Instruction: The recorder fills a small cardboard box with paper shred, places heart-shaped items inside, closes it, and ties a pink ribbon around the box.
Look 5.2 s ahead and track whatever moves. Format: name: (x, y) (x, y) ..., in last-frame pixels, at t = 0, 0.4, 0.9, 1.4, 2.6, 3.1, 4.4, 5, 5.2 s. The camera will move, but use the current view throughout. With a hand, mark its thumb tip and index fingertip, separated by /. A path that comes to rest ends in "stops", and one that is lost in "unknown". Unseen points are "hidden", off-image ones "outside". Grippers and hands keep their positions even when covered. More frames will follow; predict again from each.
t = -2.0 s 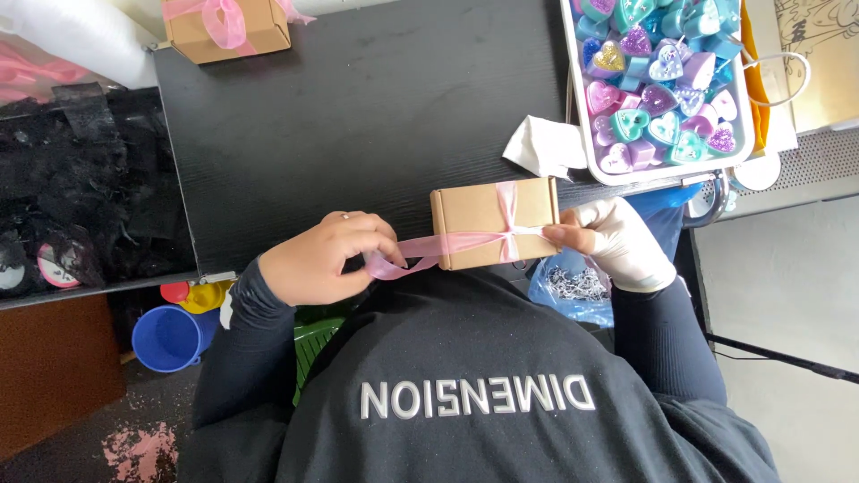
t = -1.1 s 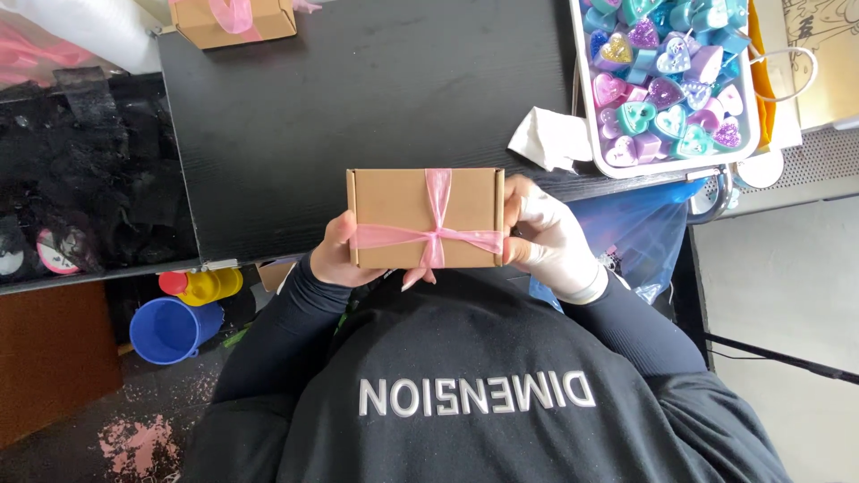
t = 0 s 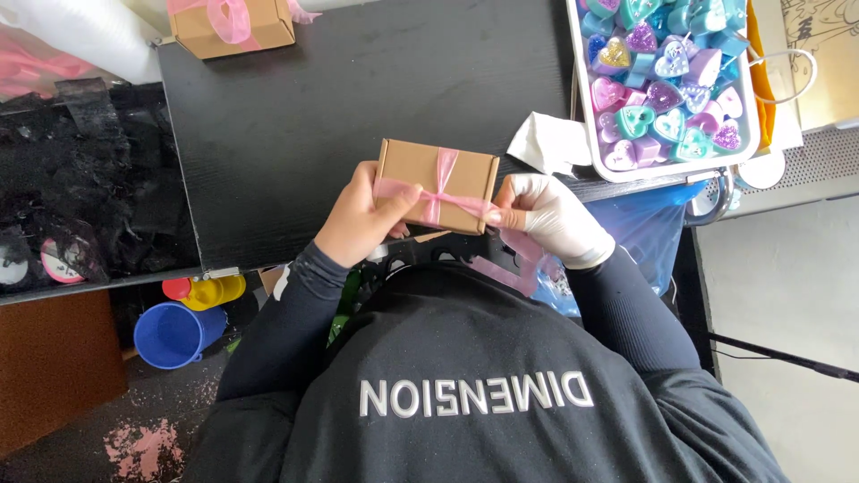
sheer pink ribbon: (440, 197) (451, 195) (462, 190) (479, 203) (460, 201) (458, 200) (459, 189) stops
left hand: (410, 186)/(392, 175) (431, 193)/(398, 158) (444, 194)/(389, 133) (480, 237)/(479, 211) (365, 119)/(290, 99) (442, 209)/(425, 190) (468, 211)/(444, 192) (455, 194)/(439, 189) (457, 201)/(440, 196)
right hand: (491, 215)/(504, 220) (500, 199)/(518, 209) (475, 164)/(451, 191) (478, 167)/(451, 190) (479, 202)/(461, 221) (490, 209)/(466, 221) (490, 187)/(475, 196) (462, 220)/(473, 194) (458, 222)/(471, 193)

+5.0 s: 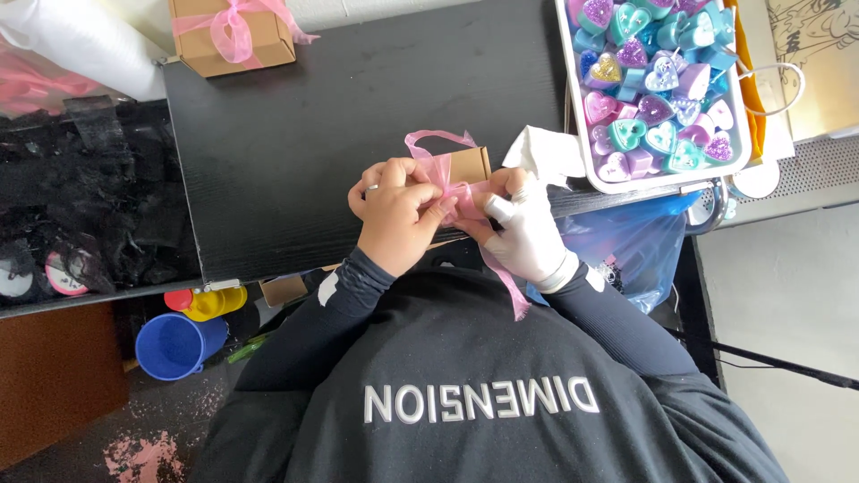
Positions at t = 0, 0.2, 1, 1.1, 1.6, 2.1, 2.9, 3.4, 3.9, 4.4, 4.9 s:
small brown cardboard box: (443, 185) (443, 187) (442, 191) (435, 185) (440, 187) (449, 190) (456, 169) (455, 208) (447, 199) (474, 206) (476, 206)
sheer pink ribbon: (454, 196) (455, 197) (457, 202) (451, 197) (454, 197) (460, 198) (457, 182) (449, 220) (439, 214) (462, 214) (464, 211)
left hand: (453, 202)/(437, 198) (455, 209)/(438, 205) (452, 204)/(440, 207) (442, 199)/(430, 202) (450, 198)/(436, 200) (439, 196)/(440, 197) (443, 176)/(443, 175) (456, 251)/(447, 213) (448, 245)/(393, 218) (419, 223)/(403, 234) (405, 215)/(386, 224)
right hand: (460, 228)/(470, 203) (456, 230)/(468, 202) (469, 244)/(474, 217) (477, 262)/(480, 238) (468, 235)/(473, 212) (551, 284)/(518, 271) (499, 308)/(498, 299) (532, 218)/(540, 209) (465, 217)/(479, 205) (496, 209)/(505, 224) (499, 213)/(519, 223)

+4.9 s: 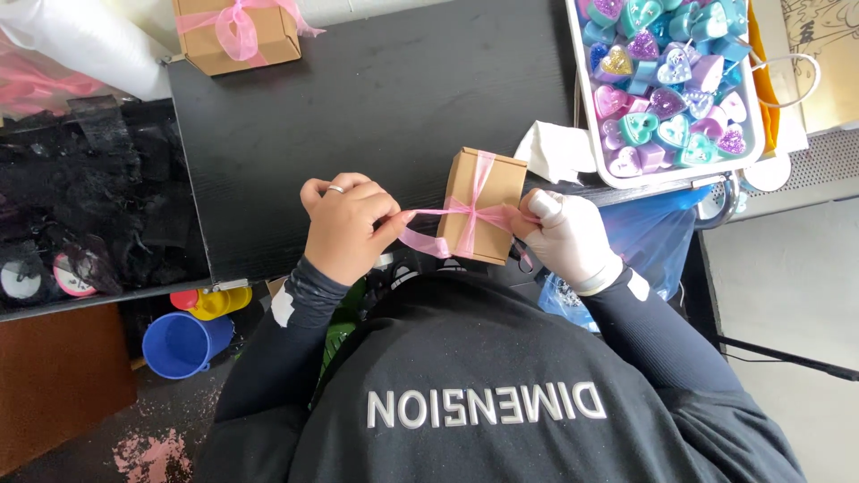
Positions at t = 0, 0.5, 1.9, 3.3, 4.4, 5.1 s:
small brown cardboard box: (482, 205) (468, 208) (464, 191) (468, 202) (463, 192) (478, 215)
sheer pink ribbon: (470, 211) (457, 217) (452, 200) (469, 212) (472, 215) (478, 226)
left hand: (410, 215)/(391, 224) (442, 279)/(417, 283) (385, 223)/(398, 234) (463, 220)/(475, 216) (457, 213)/(471, 201) (480, 229)/(487, 222)
right hand: (505, 213)/(526, 222) (495, 225)/(467, 210) (495, 208)/(470, 196) (487, 197)/(489, 156) (477, 253)/(494, 236) (483, 223)/(516, 204)

